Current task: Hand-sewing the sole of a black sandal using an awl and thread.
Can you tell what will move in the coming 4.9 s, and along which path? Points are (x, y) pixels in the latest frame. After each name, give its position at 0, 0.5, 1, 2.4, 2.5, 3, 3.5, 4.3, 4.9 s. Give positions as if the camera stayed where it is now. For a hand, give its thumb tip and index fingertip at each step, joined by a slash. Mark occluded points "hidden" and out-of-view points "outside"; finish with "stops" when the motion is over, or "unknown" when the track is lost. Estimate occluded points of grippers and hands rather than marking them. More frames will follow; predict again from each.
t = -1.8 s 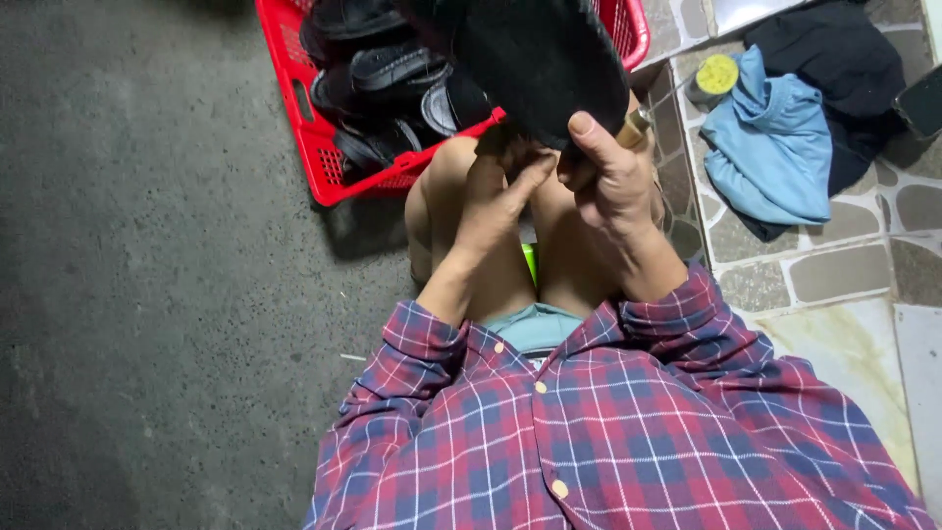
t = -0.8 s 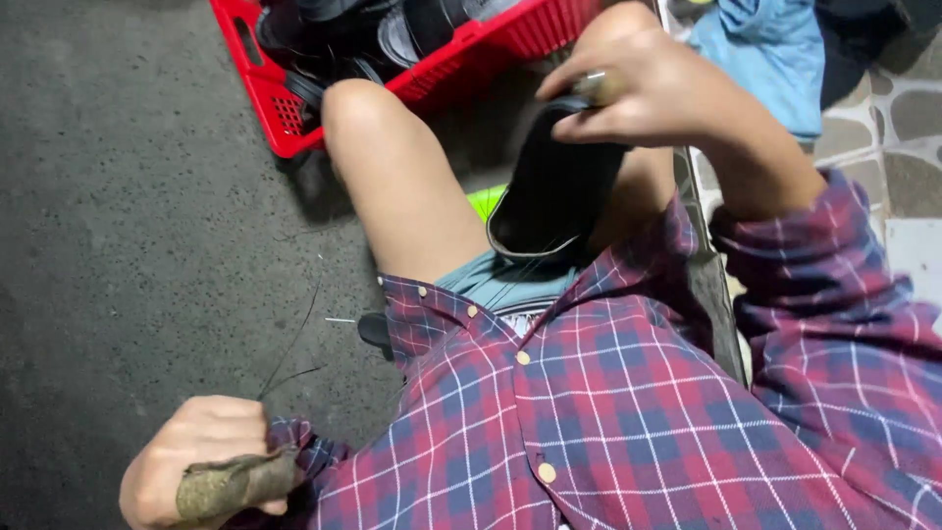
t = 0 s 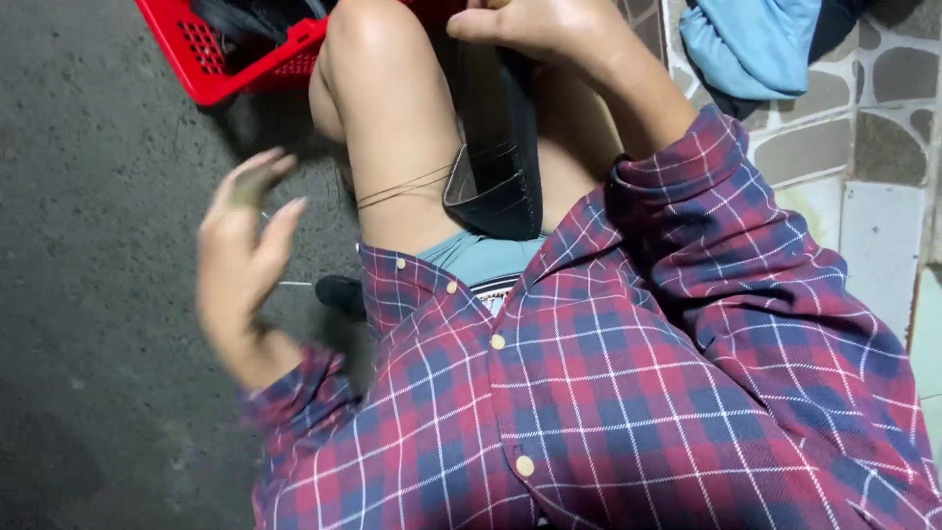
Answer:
black sandal: (497, 144) (506, 147) (510, 150) (519, 114) (524, 129) (511, 139) (519, 134) (515, 144) (511, 146)
wooden-handled awl: (497, 3) (534, 1) hidden outside outside (585, 155) (592, 153) (593, 150) (599, 148)
left hand: (299, 207)/(289, 168) (472, 96)/(487, 67) (508, 95)/(499, 37) (540, 65)/outside (541, 61)/outside (534, 68)/(519, 7) (534, 71)/(529, 10) (537, 78)/(532, 16) (537, 83)/(525, 18)
right hand: (454, 29)/(486, 36) (482, 6)/(506, 20) unknown

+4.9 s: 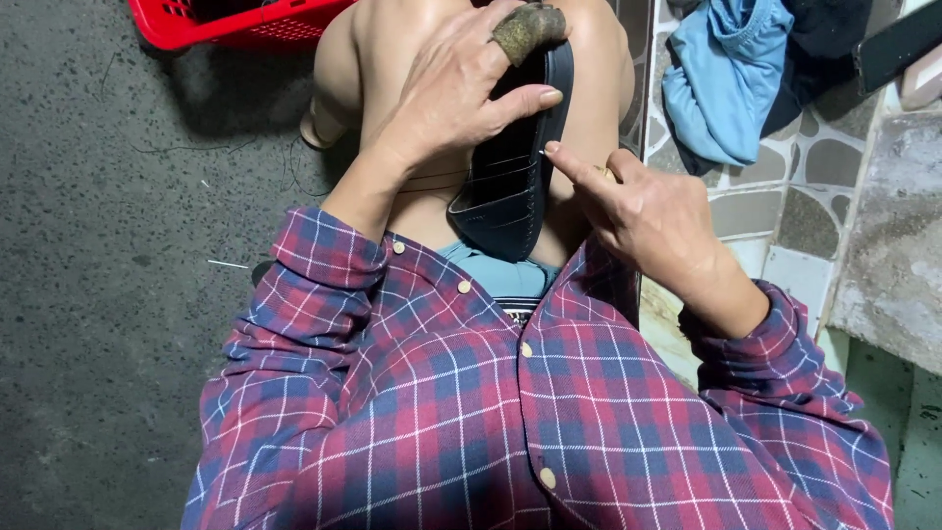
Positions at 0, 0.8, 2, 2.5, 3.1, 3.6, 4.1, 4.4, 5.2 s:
black sandal: (515, 155) (517, 150) (526, 115) (525, 130) stops
wooden-handled awl: (598, 174) (592, 156) (579, 155) (576, 157) (579, 156) (577, 154) (576, 153) (573, 152) (590, 167)
dark sewing thread: (434, 181) (434, 181) (375, 174) (382, 163) (473, 157) (486, 157) (496, 156) (391, 135) (386, 139)
left hand: (557, 96)/(556, 28) (551, 126)/(533, 32) (514, 183)/(525, 179) (508, 163)/(492, 153) (466, 146)/(462, 145) (460, 110)/(450, 100) (476, 152)/(470, 125) (497, 188)/(499, 181) (505, 159)/(509, 125)
right hand: (581, 194)/(555, 147) (563, 183)/(546, 147) (577, 176)/(543, 151) (579, 176)/(539, 149) (577, 172)/(542, 148) (578, 157)/(542, 146) (573, 159)/(538, 144) (581, 168)/(539, 148) (570, 189)/(541, 148)

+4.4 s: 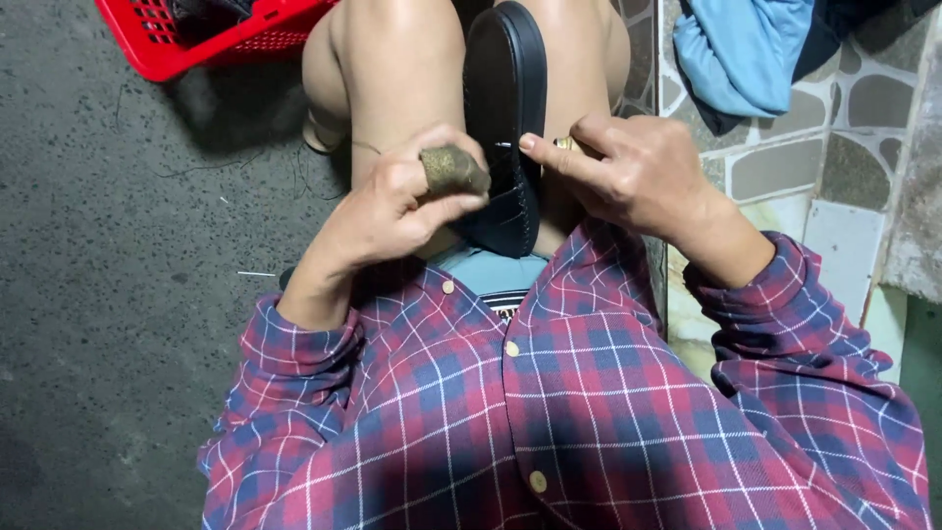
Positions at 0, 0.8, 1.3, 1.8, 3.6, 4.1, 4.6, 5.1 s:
wooden-handled awl: (564, 144) (585, 156) (666, 184) (628, 182) (605, 150) (595, 136) (595, 126) (676, 121)
dark sewing thread: (371, 150) (367, 155) (569, 162) (415, 147) (387, 134) (528, 165) (384, 53) (566, 132)
left hand: (483, 195)/(484, 187) (489, 162)/(488, 128) (525, 138)/(523, 107) (500, 180)/(499, 166) (505, 155)/(465, 175) (402, 32)/(451, 62) unknown
right hand: (574, 160)/(526, 144) (566, 181)/(529, 143) (686, 223)/(637, 173) (571, 188)/(579, 162) (575, 162)/(594, 98) (543, 174)/(539, 169) (537, 158)/(538, 147) (629, 136)/(626, 117)

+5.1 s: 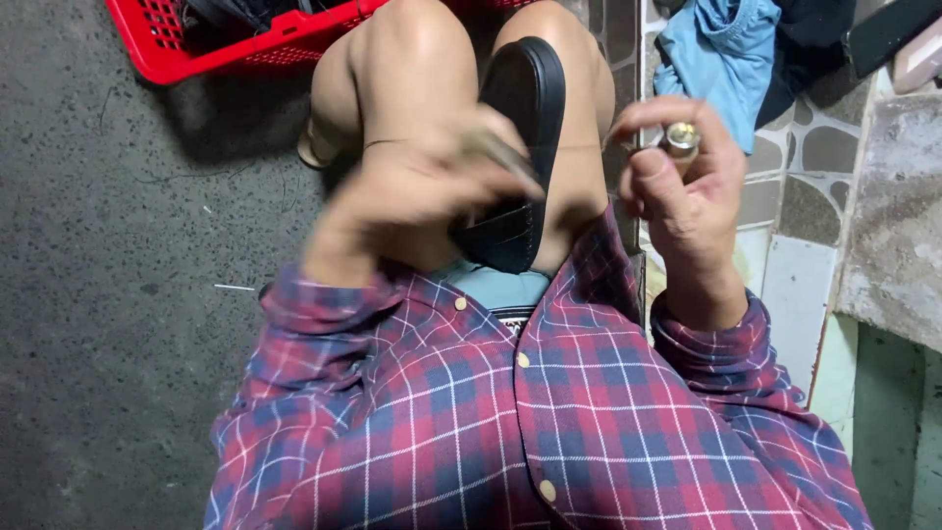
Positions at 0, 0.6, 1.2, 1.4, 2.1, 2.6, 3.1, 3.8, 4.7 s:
wooden-handled awl: (681, 141) (581, 181) (584, 178) (601, 178) (577, 150) (575, 157) (576, 157) (644, 169) (602, 191)
dark sewing thread: (581, 147) (382, 145) (382, 145) (382, 145) (382, 145) (371, 146) (381, 168) (573, 162) (408, 161)
left hand: (489, 166)/(500, 165) (175, 97)/(144, 87) (538, 197)/(524, 74) (537, 194)/(508, 117) (542, 191)/(500, 136) (487, 174)/(469, 165) (507, 154)/(515, 144) (530, 153)/(527, 131) (519, 184)/(513, 176)
right hand: (641, 152)/(635, 136) (574, 194)/(556, 155) (578, 191)/(553, 153) (574, 193)/(554, 146) (554, 183)/(538, 141) (557, 176)/(536, 143) (552, 182)/(537, 142) (647, 200)/(599, 159) (557, 195)/(568, 171)

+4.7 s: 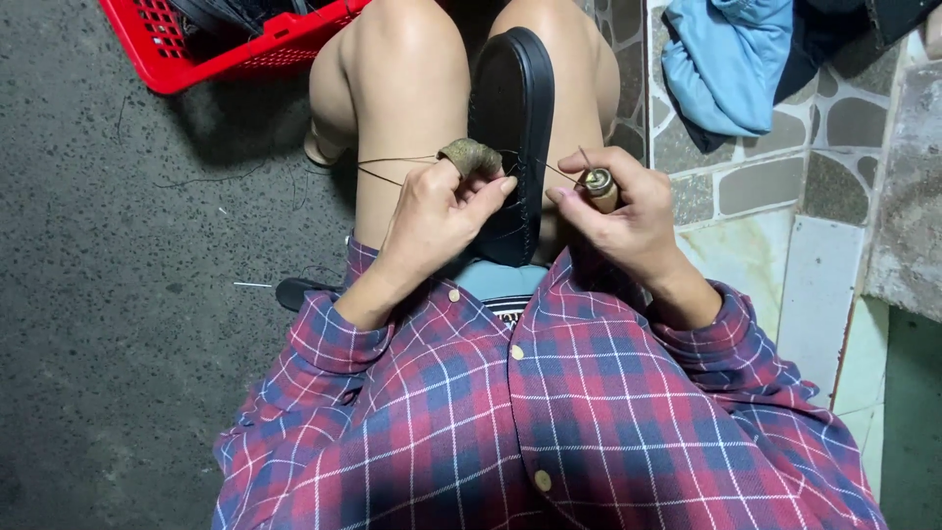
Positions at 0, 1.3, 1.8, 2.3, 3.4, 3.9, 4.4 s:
wooden-handled awl: (598, 184) (564, 191) (828, 70) (609, 143) (590, 127) (681, 98) (588, 158)
dark sewing thread: (400, 162) (390, 162) (599, 120) (399, 144) (394, 69) (427, 100) (390, 127)
left hand: (511, 181)/(504, 173) (500, 161)/(508, 163) (484, 161)/(480, 156) (516, 161)/(489, 175) outside (357, 101)/(389, 106) (187, 116)/(140, 102)
right hand: (553, 189)/(561, 166) (556, 207)/(548, 184) (816, 69)/(796, 56) (579, 149)/(591, 97) (542, 166)/(545, 164) (647, 117)/(634, 85) (574, 178)/(549, 135)

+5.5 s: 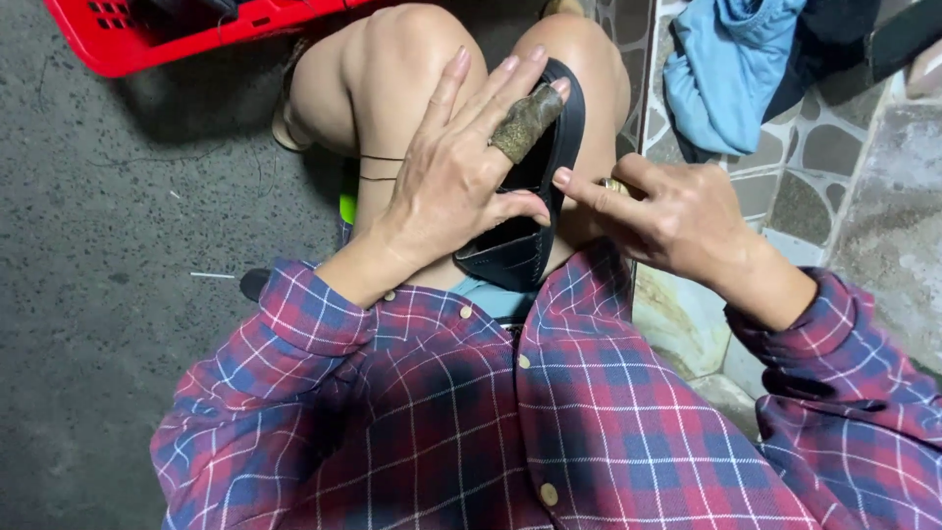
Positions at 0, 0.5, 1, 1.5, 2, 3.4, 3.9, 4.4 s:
black sandal: (533, 177) (532, 187) (540, 191) (534, 187) (554, 192) (546, 193) (542, 188) (542, 196)
wooden-handled awl: (612, 187) (598, 190) (598, 194) (596, 194) (674, 223) (615, 230) (600, 233) (671, 220)
dark sewing thread: (381, 168) (379, 177) (391, 215) (389, 210) (608, 211) (414, 205) (419, 198) (419, 199)
left hand: (552, 228)/(557, 84) (530, 213)/(500, 183) (529, 267)/(533, 259) (520, 210)/(528, 169) (555, 185)/(555, 155) (565, 218)/(548, 235) (550, 227)/(535, 233) (528, 217)/(522, 232)
right hand: (593, 197)/(564, 178) (582, 201)/(556, 178) (571, 211)/(558, 179) (572, 215)/(559, 181) (689, 263)/(649, 208) (595, 240)/(593, 205) (593, 250)/(584, 220) (624, 234)/(606, 206)

